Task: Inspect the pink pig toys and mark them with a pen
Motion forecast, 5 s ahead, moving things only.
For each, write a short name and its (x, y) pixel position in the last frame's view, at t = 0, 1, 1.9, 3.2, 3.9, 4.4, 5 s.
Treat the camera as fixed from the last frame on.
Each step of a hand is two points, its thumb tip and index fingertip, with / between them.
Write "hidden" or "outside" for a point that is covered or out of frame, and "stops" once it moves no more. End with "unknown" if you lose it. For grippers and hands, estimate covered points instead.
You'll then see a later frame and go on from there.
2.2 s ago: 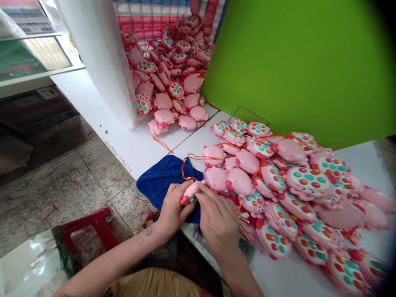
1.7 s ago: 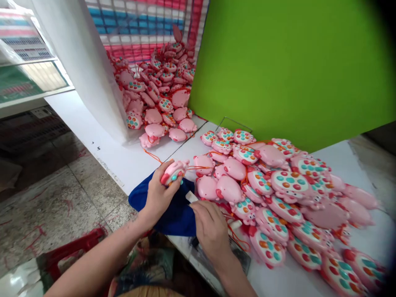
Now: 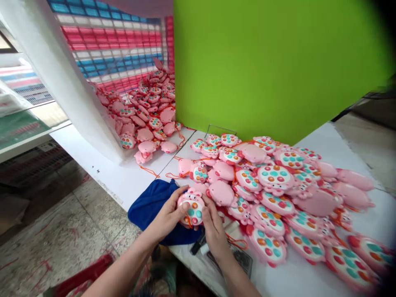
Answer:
pink pig toy: (191, 208) (190, 210) (186, 212) (188, 208) (175, 224) (162, 224) (162, 224)
white marker pen: (207, 247) (207, 247) (207, 247) (207, 247) (209, 245) (229, 256) (209, 251)
left hand: (189, 202)/(189, 188) (186, 208)/(190, 194) (190, 210)/(190, 198) (196, 223)/(182, 186) (175, 220)/(174, 206) (208, 263)/(205, 229) (202, 266)/(204, 267)
right hand: (203, 209)/(201, 194) (199, 213)/(198, 193) (192, 215)/(194, 196) (201, 209)/(199, 193) (223, 241)/(212, 237) (232, 256)/(228, 245) (192, 247)/(192, 253)

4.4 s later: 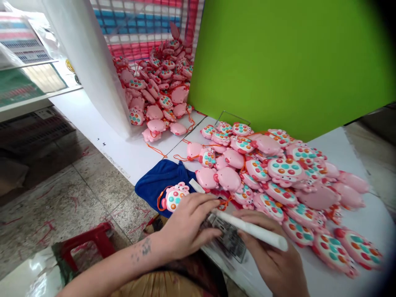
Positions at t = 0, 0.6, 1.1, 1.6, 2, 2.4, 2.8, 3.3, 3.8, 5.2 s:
pink pig toy: (176, 197) (176, 197) (176, 197) (176, 197) (177, 198) (179, 198) (179, 199) (180, 199) (180, 200) (218, 159)
white marker pen: (249, 229) (226, 223) (205, 223) (223, 235) (226, 206) (208, 205) (203, 208) (205, 207) (203, 208) (234, 208)
left hand: (221, 234)/(221, 205) (212, 236)/(213, 237) (192, 212)/(200, 205) (202, 243)/(199, 232) (182, 208)/(173, 180) (188, 210)/(174, 192) (185, 212)/(174, 193) (186, 212)/(174, 193) (184, 211)/(174, 194) (195, 195)/(203, 175)
right hand: (243, 231)/(241, 221) (206, 219)/(204, 225) (203, 224)/(197, 217) (193, 225)/(198, 237) (218, 199)/(213, 195) (193, 197)/(193, 195) (188, 200)/(188, 196) (191, 199)/(190, 196) (187, 200)/(187, 197) (217, 198)/(215, 199)

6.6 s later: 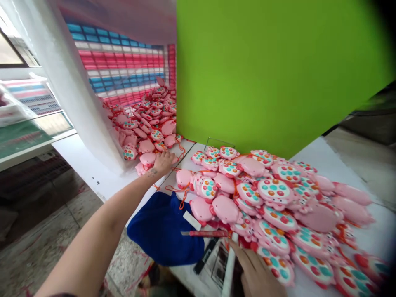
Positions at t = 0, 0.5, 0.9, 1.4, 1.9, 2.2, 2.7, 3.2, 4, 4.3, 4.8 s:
pink pig toy: (170, 159) (178, 173) (204, 248) (204, 244) (199, 236) (198, 241) (199, 244) (201, 243) (191, 249) (206, 281) outside
white marker pen: (230, 264) (227, 293) (227, 293) hidden hidden hidden hidden hidden (232, 270) (274, 293) (241, 288)
left hand: (169, 163)/(174, 155) (174, 172)/(174, 169) (202, 244)/(199, 222) (214, 271)/(200, 218) (205, 230)/(201, 222) (192, 218)/(197, 230) (192, 222)/(199, 222) (205, 240)/(201, 221) (197, 249)/(190, 225) outside/(214, 272) outside
right hand: (251, 268)/(228, 244) (217, 250)/(214, 227) (217, 243)/(209, 229) (216, 246)/(211, 225) (208, 241)/(204, 219) (208, 242)/(203, 221) (210, 239)/(205, 223) (211, 247)/(206, 224) (243, 278)/(225, 266) (260, 285)/(260, 272) (222, 278)/(226, 289)

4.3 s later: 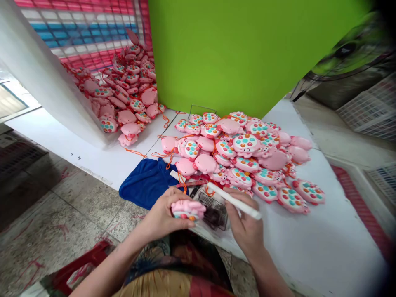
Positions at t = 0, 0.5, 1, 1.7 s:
pink pig toy: (187, 210) (208, 245) (190, 256) (185, 211)
white marker pen: (234, 201) (212, 203) (258, 185) (225, 227)
left hand: (198, 228)/(194, 204) (212, 271)/(211, 244) (187, 256)/(201, 245) (196, 216)/(188, 197)
right hand: (227, 204)/(227, 196) (199, 202)/(202, 210) (263, 174)/(252, 173) (203, 212)/(205, 210)

